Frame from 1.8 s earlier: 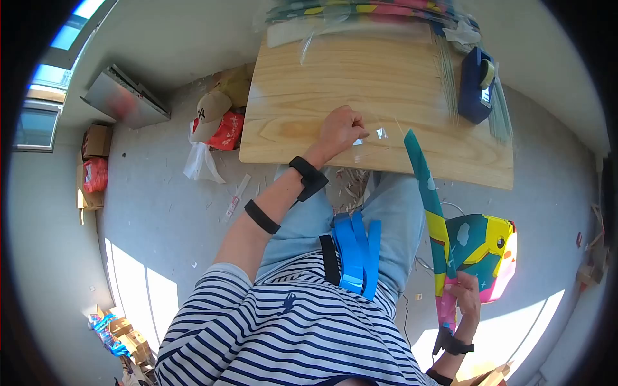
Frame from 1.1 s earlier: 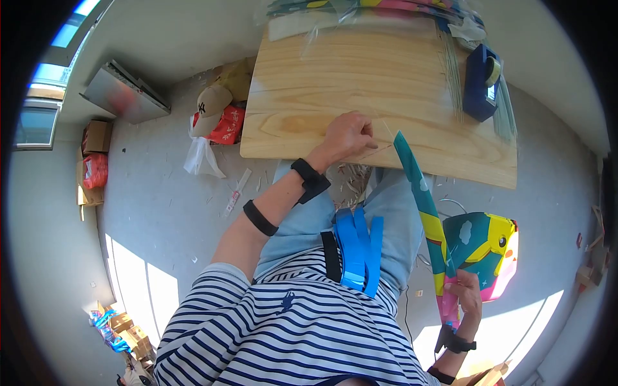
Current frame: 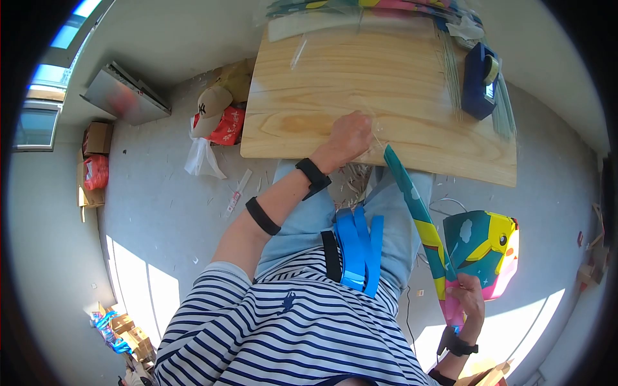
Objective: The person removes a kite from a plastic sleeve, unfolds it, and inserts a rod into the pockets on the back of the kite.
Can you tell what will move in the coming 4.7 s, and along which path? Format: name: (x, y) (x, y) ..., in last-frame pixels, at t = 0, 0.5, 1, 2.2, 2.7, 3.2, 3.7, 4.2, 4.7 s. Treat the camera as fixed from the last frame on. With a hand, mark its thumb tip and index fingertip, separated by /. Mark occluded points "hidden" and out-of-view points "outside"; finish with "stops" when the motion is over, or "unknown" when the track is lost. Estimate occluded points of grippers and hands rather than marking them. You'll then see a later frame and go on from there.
folded teal, yellow and pink kite: (431, 244) (430, 245) (427, 242) (419, 192) (421, 221) (386, 168) (364, 164) (333, 116) (377, 90)
long clear plastic sleeve: (326, 79) (327, 79) (336, 88) (367, 105) (344, 131) (330, 97) (321, 104) (266, 87) (287, 72)
left hand: (369, 132)/(365, 132) (368, 130)/(363, 130) (379, 138)/(373, 138) (359, 163)/(349, 161) (296, 89)/(280, 76) (345, 127)/(351, 131) (348, 124)/(352, 122) (265, 72)/(268, 71) (275, 50)/(278, 49)
right hand: (450, 290)/(454, 289) (452, 294)/(452, 289) (447, 289)/(446, 285) (435, 246)/(435, 237) (447, 269)/(447, 261) (414, 218)/(411, 208) (391, 206)/(392, 192) (468, 170)/(455, 165) (522, 184)/(485, 113)

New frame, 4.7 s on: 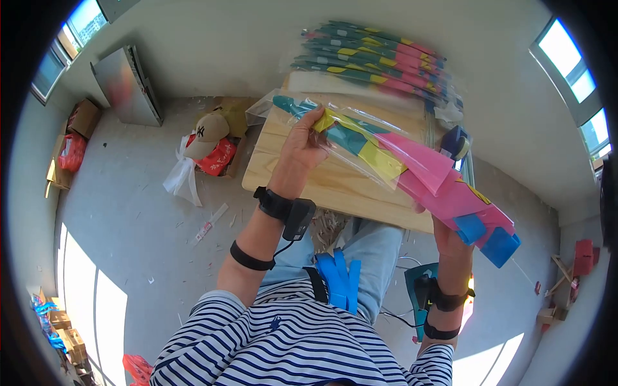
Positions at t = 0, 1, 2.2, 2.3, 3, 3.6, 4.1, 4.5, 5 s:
folded teal, yellow and pink kite: (391, 159) (394, 159) (403, 164) (406, 163) (385, 82) (297, 8) (304, 35) (312, 46) (296, 52)
long clear plastic sleeve: (333, 130) (341, 137) (366, 148) (373, 150) (380, 85) (297, 8) (304, 31) (313, 35) (298, 39)
left hand: (318, 107)/(319, 107) (317, 116)/(318, 115) (329, 123)/(329, 123) (331, 124)/(331, 124) (334, 143)/(353, 158) (314, 3)/outside outside outside (219, 48)/(224, 45)
right hand: (476, 220)/(456, 181) (464, 183)/(444, 169) (447, 191)/(457, 181) (451, 192)/(461, 183) (433, 62)/(422, 70) outside outside outside unknown

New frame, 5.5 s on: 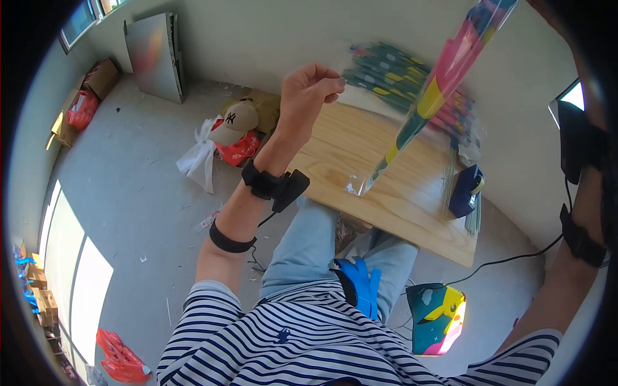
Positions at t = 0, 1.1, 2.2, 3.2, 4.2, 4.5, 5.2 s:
folded teal, yellow and pink kite: (439, 85) (423, 107) (384, 111) (379, 123) (379, 131) (378, 134) (388, 132)
long clear plastic sleeve: (446, 75) (450, 117) (403, 133) (400, 144) (402, 154) (400, 155) (396, 151)
left hand: (339, 80)/(341, 80) (388, 84)/(401, 90) (377, 87)/(377, 84) (375, 102)/(373, 98) (374, 107)/(372, 104) (373, 109)/(371, 106) (391, 108)/(387, 105)

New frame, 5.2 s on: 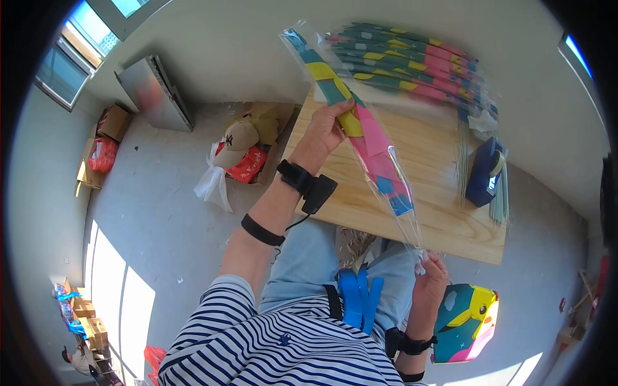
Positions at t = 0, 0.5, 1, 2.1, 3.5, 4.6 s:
folded teal, yellow and pink kite: (357, 128) (362, 119) (382, 107) (392, 101) (369, 121) (370, 120)
long clear plastic sleeve: (369, 150) (370, 138) (388, 129) (392, 117) (372, 139) (370, 142)
left hand: (351, 100)/(349, 96) (352, 90)/(357, 90) (377, 85)/(386, 86) (394, 128)/(399, 114) (359, 231)/(362, 220) (371, 206)/(377, 200)
right hand: (422, 260)/(427, 256) (417, 266)/(420, 263) (411, 263)/(415, 258) (399, 218)/(396, 216) (382, 227)/(381, 216) (366, 252)/(364, 249)

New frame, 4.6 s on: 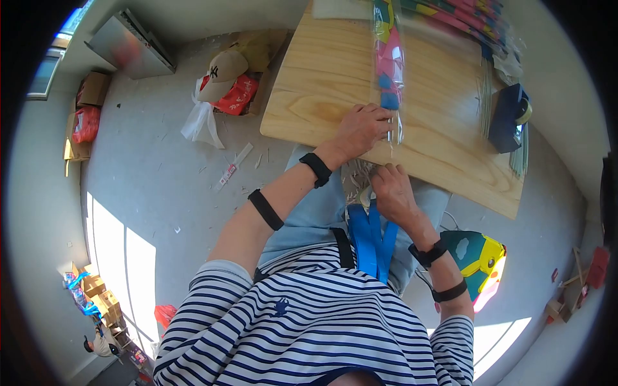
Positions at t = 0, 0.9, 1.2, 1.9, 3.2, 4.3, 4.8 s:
folded teal, yellow and pink kite: (387, 37) (388, 36) (389, 36) (389, 39) (382, 45) (383, 50) (380, 50)
left hand: (387, 136)/(394, 128) (358, 200)/(360, 191) (356, 204)/(366, 190) (356, 173)/(364, 159) (362, 167)/(373, 157) (368, 155)/(365, 153) (364, 147)/(359, 148)
right hand: (380, 190)/(379, 186) (406, 178)/(406, 174) (406, 158)/(406, 149) (379, 198)/(381, 184) (389, 185)/(392, 153) (402, 160)/(406, 159) (402, 153)/(405, 155)

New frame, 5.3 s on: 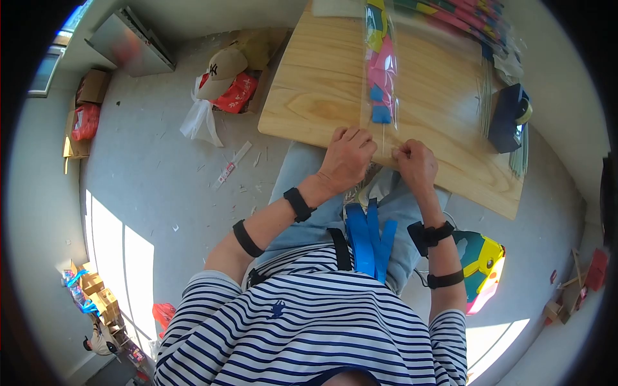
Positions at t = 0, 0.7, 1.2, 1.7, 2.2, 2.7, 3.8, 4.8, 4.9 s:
folded teal, yellow and pink kite: (380, 46) (377, 44) (377, 44) (377, 46) (374, 46) (375, 51) (374, 47) (407, 49) (405, 50)
long clear plastic sleeve: (381, 65) (379, 63) (379, 62) (378, 64) (377, 63) (377, 65) (376, 64) (411, 66) (409, 67)
left hand: (367, 155)/(370, 147) (369, 178)/(380, 156) (342, 171)/(354, 148) (350, 154)/(359, 141) (359, 137)/(365, 127) (355, 135)/(363, 126) (358, 157)/(368, 150) (418, 137)/(418, 131) (415, 140)/(416, 132)
right hand: (398, 153)/(403, 154) (387, 170)/(398, 146) (373, 191)/(389, 148) (378, 191)/(387, 148) (385, 155)/(384, 135) (370, 140)/(367, 134) (390, 176)/(403, 146) (441, 171)/(436, 167) (441, 170)/(436, 169)

